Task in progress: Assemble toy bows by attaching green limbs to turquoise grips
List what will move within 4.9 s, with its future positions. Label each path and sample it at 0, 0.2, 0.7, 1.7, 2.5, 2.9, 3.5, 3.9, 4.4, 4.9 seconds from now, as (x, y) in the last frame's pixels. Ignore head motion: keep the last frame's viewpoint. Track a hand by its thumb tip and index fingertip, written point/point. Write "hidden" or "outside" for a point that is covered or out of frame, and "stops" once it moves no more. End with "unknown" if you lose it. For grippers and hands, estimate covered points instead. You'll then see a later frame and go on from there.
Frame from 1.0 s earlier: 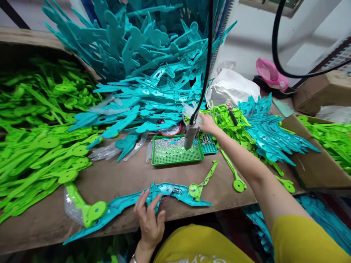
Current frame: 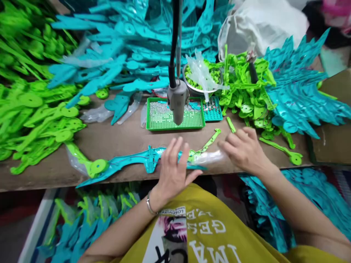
clear curved plastic insert: (211, 157) (219, 171) (217, 153) (210, 147) stops
green limb cover half: (231, 126) (231, 126) (231, 126) (231, 126) (231, 126) (231, 126) (239, 142) (237, 152) (240, 143) (237, 140)
left hand: (199, 169)/(191, 148) (213, 184)/(210, 166) (206, 174)/(205, 162) (203, 170)/(199, 150) (201, 168)/(203, 155) (202, 168)/(203, 155) (202, 169)/(205, 155) (206, 167)/(210, 154) (200, 162)/(203, 154) (200, 162)/(204, 154)
right hand: (227, 142)/(222, 144) (230, 160)/(219, 158) (224, 152)/(220, 144) (211, 146)/(216, 144) (219, 133)/(221, 136) (217, 132)/(219, 136) (235, 137)/(238, 129) (233, 140)/(235, 135) (222, 132)/(223, 134) (218, 131)/(221, 131)

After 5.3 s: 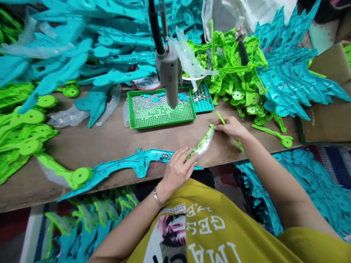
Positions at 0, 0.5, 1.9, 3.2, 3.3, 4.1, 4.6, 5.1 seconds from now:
clear curved plastic insert: (206, 145) (206, 147) (206, 149) (206, 149) (206, 149) (206, 149) (204, 153) (206, 153)
green limb cover half: (231, 131) (234, 133) (205, 144) (205, 143) (205, 143) (204, 143) (207, 141) (203, 149)
left hand: (194, 163)/(198, 155) (195, 165)/(198, 157) (198, 160)/(200, 149) (199, 162)/(200, 144) (199, 162)/(200, 144) (198, 161)/(199, 144) (201, 164)/(198, 143) (186, 166)/(185, 160)
right hand: (213, 128)/(214, 126) (214, 127)/(218, 127) (216, 126)/(214, 124) (210, 131)/(216, 128) (209, 131)/(216, 128) (209, 126)/(213, 128) (199, 146)/(203, 143) (200, 147)/(204, 141)

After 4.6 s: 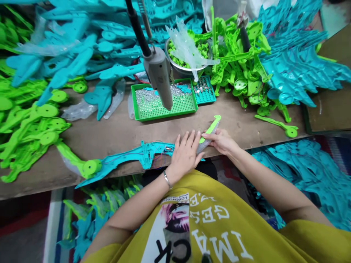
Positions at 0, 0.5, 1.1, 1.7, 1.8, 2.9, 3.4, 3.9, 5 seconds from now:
clear curved plastic insert: (206, 143) (208, 143) (211, 134) (207, 135) (213, 133) (203, 135) stops
green limb cover half: (209, 130) (205, 137) (204, 134) (201, 134) (206, 134) (194, 135) stops
gray electric screwdriver: (159, 77) (159, 77) (159, 77) (159, 77) (159, 77) (159, 77) (176, 56) (182, 82) (225, 129)
left hand: (203, 153)/(200, 133) (188, 154)/(188, 149) (188, 150)/(188, 146) (188, 150)/(188, 147) (191, 151)/(190, 147) (179, 162)/(183, 157) (196, 157)/(195, 145) (193, 154)/(192, 142) (196, 153)/(193, 140)
right hand: (201, 135)/(205, 133) (202, 135)/(205, 131) (188, 155)/(191, 146) (198, 134)/(200, 135) (201, 136)/(203, 136) (187, 107)/(199, 79) (159, 81)/(161, 68) (163, 89)/(168, 85) (197, 136)/(200, 128)

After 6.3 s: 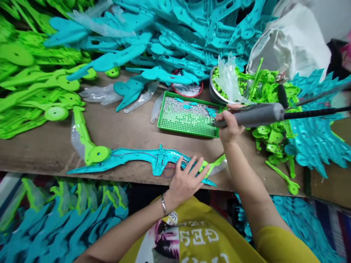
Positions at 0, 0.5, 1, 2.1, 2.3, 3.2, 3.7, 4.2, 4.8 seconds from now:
gray electric screwdriver: (253, 115) (240, 107) (279, 116) (283, 138) (256, 117) (243, 110) (242, 109) (245, 107) (290, 141)
right hand: (226, 109)/(229, 106) (216, 104)/(218, 102) (239, 116)/(238, 112) (240, 136)/(242, 127) (230, 112)/(230, 109) (219, 108)/(221, 106) (219, 107)/(221, 106) (220, 105)/(222, 104) (260, 134)/(262, 132)

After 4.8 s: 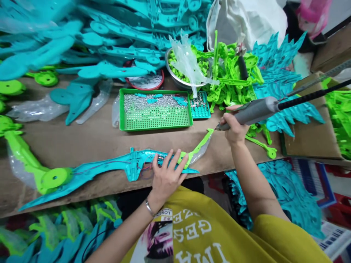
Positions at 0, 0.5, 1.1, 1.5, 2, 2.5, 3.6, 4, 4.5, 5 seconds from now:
gray electric screwdriver: (251, 113) (242, 115) (217, 116) (185, 111) (183, 107) (174, 108) stops
turquoise bow body with wiring: (133, 163) (133, 163) (133, 163) (134, 166) (151, 162) stops
turquoise bow cover shell: hidden hidden hidden hidden hidden hidden outside outside (57, 116) (58, 114)
small green peg: hidden hidden hidden hidden hidden hidden hidden (211, 122) (125, 196) (130, 194)
left hand: (187, 170)/(189, 156) (187, 170)/(189, 157) (189, 178)/(191, 164) (137, 185)/(124, 161) (135, 150)/(131, 131) (146, 6)/outside outside (68, 98)/(69, 108) (91, 114)/(99, 131) (94, 113)/(96, 129)
right hand: (224, 114)/(227, 111) (218, 117)/(222, 116) (199, 132)/(203, 109) (168, 126)/(177, 105) (168, 128)/(177, 106) (194, 124)/(197, 96) (210, 60)/(209, 55) (211, 125)/(212, 111) (123, 201)/(127, 191) (126, 194)/(133, 188)

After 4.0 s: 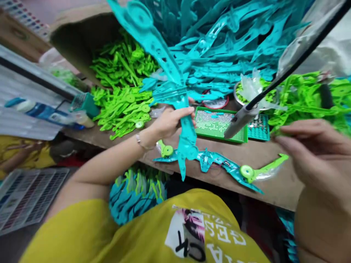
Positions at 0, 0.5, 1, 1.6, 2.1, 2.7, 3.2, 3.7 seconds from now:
turquoise bow cover shell: (180, 95) (178, 116) (179, 115) (182, 113) (186, 116) (200, 129) (198, 146) (195, 155)
small green peg: (276, 132) (197, 166) (198, 167) (198, 169) (201, 169) (178, 176) (161, 189) (150, 201)
left hand: (193, 108)/(192, 112) (188, 117)/(190, 127) (190, 117)/(189, 125) (192, 118)/(190, 124) (198, 118)/(196, 128) (209, 139)/(212, 139) (199, 147)/(210, 153) (195, 156)/(203, 165)
right hand: (275, 135)/(279, 125) (197, 168)/(197, 165) (198, 165)/(199, 166) (198, 167)/(198, 168) (199, 167)/(198, 168) (275, 93)/(269, 90) unknown

